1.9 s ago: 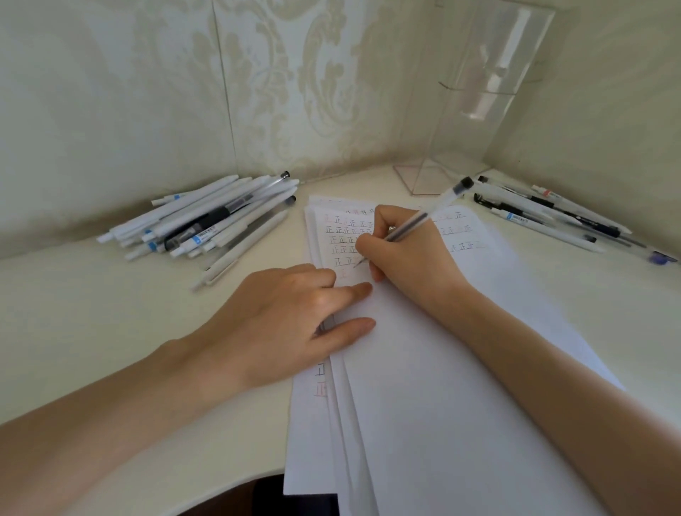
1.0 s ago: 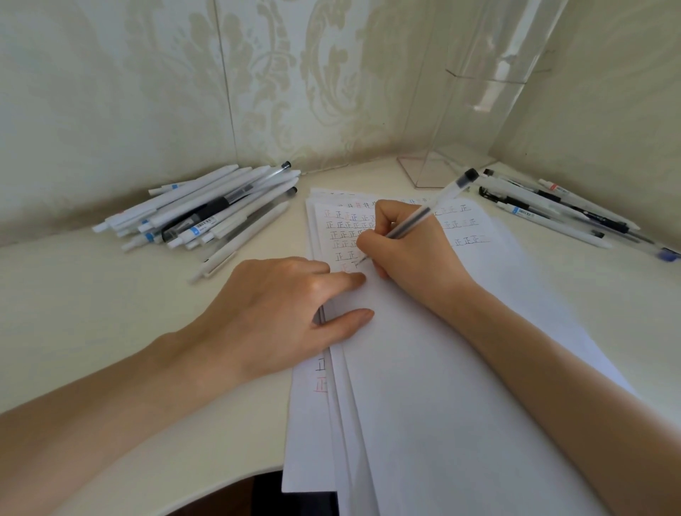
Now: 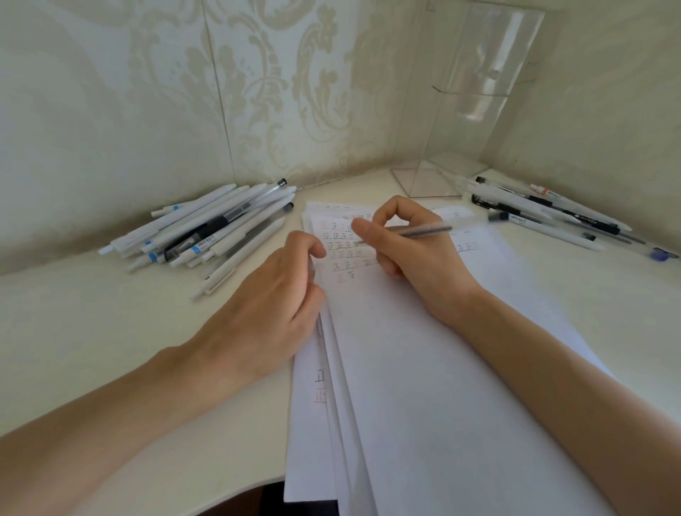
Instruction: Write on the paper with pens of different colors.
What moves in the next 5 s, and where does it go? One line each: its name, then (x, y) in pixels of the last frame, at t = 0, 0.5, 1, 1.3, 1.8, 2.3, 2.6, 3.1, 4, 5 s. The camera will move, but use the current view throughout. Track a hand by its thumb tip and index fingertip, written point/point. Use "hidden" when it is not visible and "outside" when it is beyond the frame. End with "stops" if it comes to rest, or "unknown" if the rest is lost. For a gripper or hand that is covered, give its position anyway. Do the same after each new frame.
frosted gel pen with black end: (434, 229) (410, 233) (393, 243) (317, 181) (224, 195) stops
white click pen with blue label: (553, 232) (553, 232) (553, 232) (553, 232) (553, 232) (553, 232) (529, 225) (629, 229) (457, 209) (423, 224)
left hand: (315, 274)/(326, 258) (331, 269)/(315, 266) (341, 277)/(323, 274) (272, 214)/(279, 195) (361, 274)/(369, 249) (428, 329)/(436, 287) (433, 329)/(440, 288) (430, 331)/(436, 289) (377, 350)/(391, 327) (371, 352)/(391, 320)
right hand: (355, 216)/(380, 234) (363, 208)/(393, 239) (346, 231)/(381, 253) (348, 219)/(353, 226) (399, 217)/(394, 220) (527, 225)/(534, 218) (519, 224)/(519, 220) (491, 216)/(529, 224) (376, 190)/(375, 218) (368, 242)/(389, 247)

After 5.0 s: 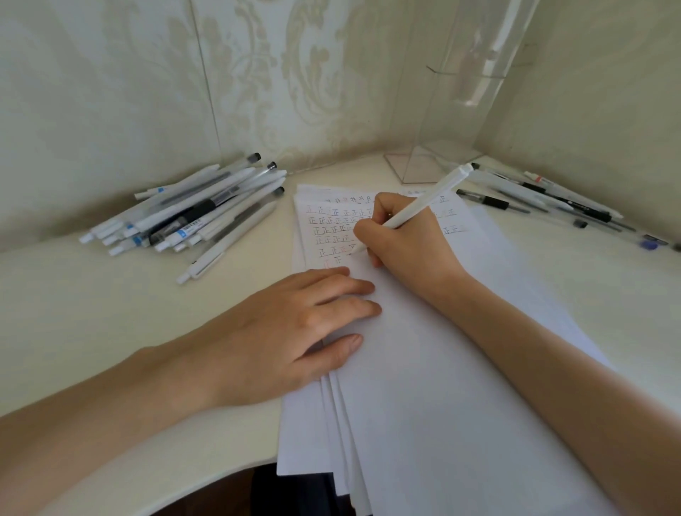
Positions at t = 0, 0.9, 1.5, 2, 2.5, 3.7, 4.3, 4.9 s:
white click pen with blue label: (415, 206) (413, 209) (358, 238) (347, 262) (200, 148) (166, 189) stops
clear pen with black grip: (502, 205) (502, 205) (502, 205) (502, 205) (502, 205) (515, 213) (426, 249) (469, 243)
left hand: (361, 337)/(382, 306) (362, 337)/(383, 306) (361, 310)/(347, 249) (356, 320)/(369, 268) (203, 162)/(209, 144) (433, 311)/(438, 273) (395, 252)/(376, 254) (417, 264)/(398, 269)
right hand: (360, 227)/(381, 232) (358, 232)/(379, 239) (379, 226)/(360, 186) (346, 226)/(341, 203) (352, 208)/(356, 164) (524, 208)/(518, 206) (419, 249)/(409, 243) (430, 251)/(442, 250)

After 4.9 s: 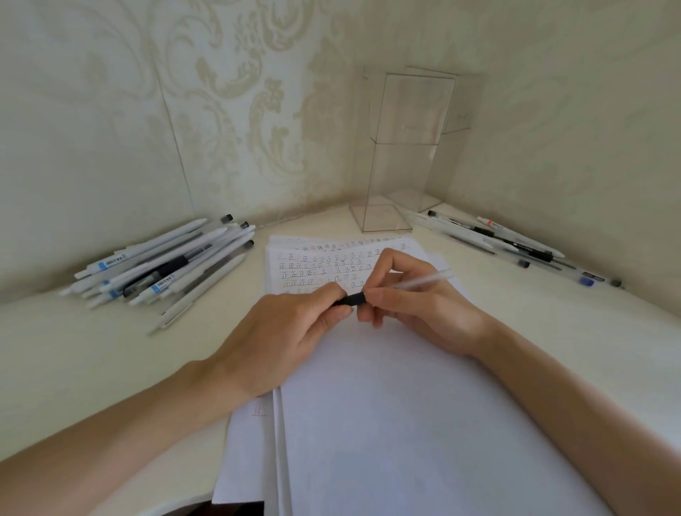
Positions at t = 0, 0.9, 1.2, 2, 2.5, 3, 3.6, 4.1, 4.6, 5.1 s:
clear pen with black grip: (388, 289) (374, 261) (369, 263) (372, 262) (374, 262) (346, 273) (329, 280) (304, 259) (127, 254) (136, 251)
left hand: (349, 308)/(340, 312) (296, 352)/(307, 317) (294, 351)/(307, 319) (296, 351)/(308, 319) (295, 349)/(310, 317) (266, 304)/(262, 290) (272, 308)/(268, 298) (256, 289)/(255, 277) (108, 267)/(118, 240) (399, 330)/(407, 301)
right hand: (366, 295)/(375, 294) (334, 278)/(347, 282) (330, 276)/(342, 281) (331, 278)/(344, 282) (335, 274)/(350, 279) (312, 264)/(315, 274) (300, 279)/(311, 289) (275, 282)/(277, 269) (305, 278)/(308, 276) (484, 263)/(473, 252)

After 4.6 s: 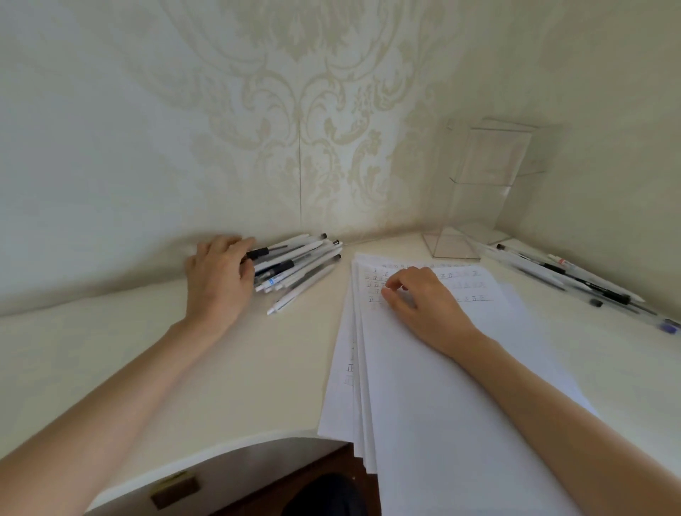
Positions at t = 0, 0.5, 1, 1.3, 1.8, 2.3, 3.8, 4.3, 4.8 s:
frosted gel pen with black end: (559, 284) (559, 284) (565, 280) (499, 293) (502, 308) (510, 313) (454, 278) stops
left hand: (242, 262)/(249, 244) (466, 340)/(473, 319) (455, 320)/(460, 317) (453, 297)/(446, 269) (464, 314)/(458, 315) (476, 322)/(454, 328) (399, 324)/(409, 312) stops
right hand: (385, 288)/(386, 288) (552, 296)/(541, 285) (575, 288)/(573, 290) (498, 302)/(500, 297) (483, 306)/(487, 307) (486, 311)/(500, 316) (415, 288)/(427, 293) stops

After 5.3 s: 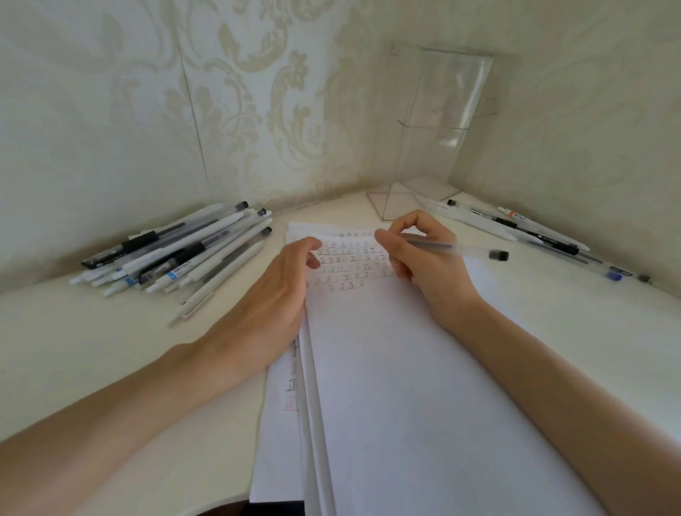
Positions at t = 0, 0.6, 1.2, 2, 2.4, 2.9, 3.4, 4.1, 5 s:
frosted gel pen with black end: (445, 248) (396, 259) (409, 248) (384, 252) (180, 197) (152, 224) stops
white click pen with red label: (477, 222) (477, 222) (477, 222) (477, 222) (477, 222) (477, 222) (477, 222) (537, 214) (492, 201)
left hand: (303, 283)/(322, 250) (327, 283)/(322, 267) (333, 283)/(334, 264) (334, 274)/(340, 272) (138, 212)/(144, 202) (393, 270)/(397, 255) (451, 306)/(449, 289) (451, 306)/(449, 292) (423, 353)/(428, 309)
right hand: (379, 226)/(392, 240) (361, 247)/(378, 260) (379, 234)/(394, 259) (347, 247)/(349, 257) (352, 256)/(351, 267) (432, 223)/(426, 226) (489, 244)/(491, 220) (544, 249)/(535, 209) (470, 167)/(438, 221)

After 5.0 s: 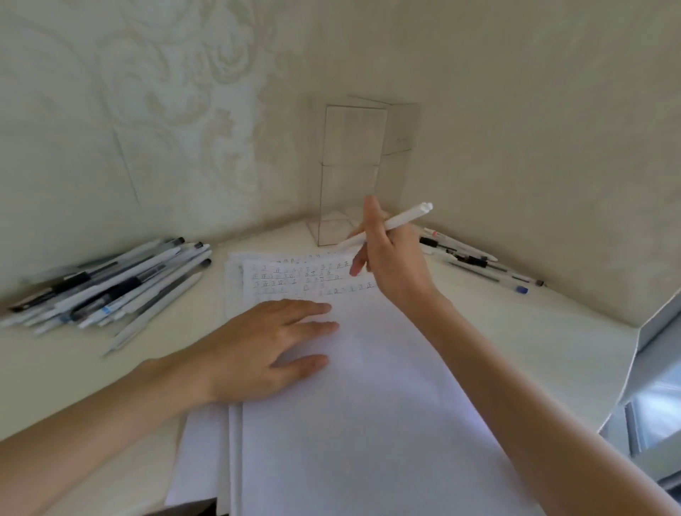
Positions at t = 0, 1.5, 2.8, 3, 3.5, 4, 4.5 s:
white click pen with red label: (383, 227) (347, 262) (310, 294) (303, 303) (254, 266) (176, 318) (169, 328)
left hand: (325, 358)/(344, 322) (317, 368)/(336, 323) (310, 346)/(307, 285) (314, 357)/(325, 301) (239, 299)/(246, 290) (176, 331)/(174, 321) (327, 318)/(334, 287)
right hand: (362, 200)/(349, 245) (316, 282)/(328, 281) (316, 268)/(304, 250) (297, 272)/(292, 258) (302, 254)/(300, 218) (293, 268)/(298, 233) (407, 254)/(397, 243)

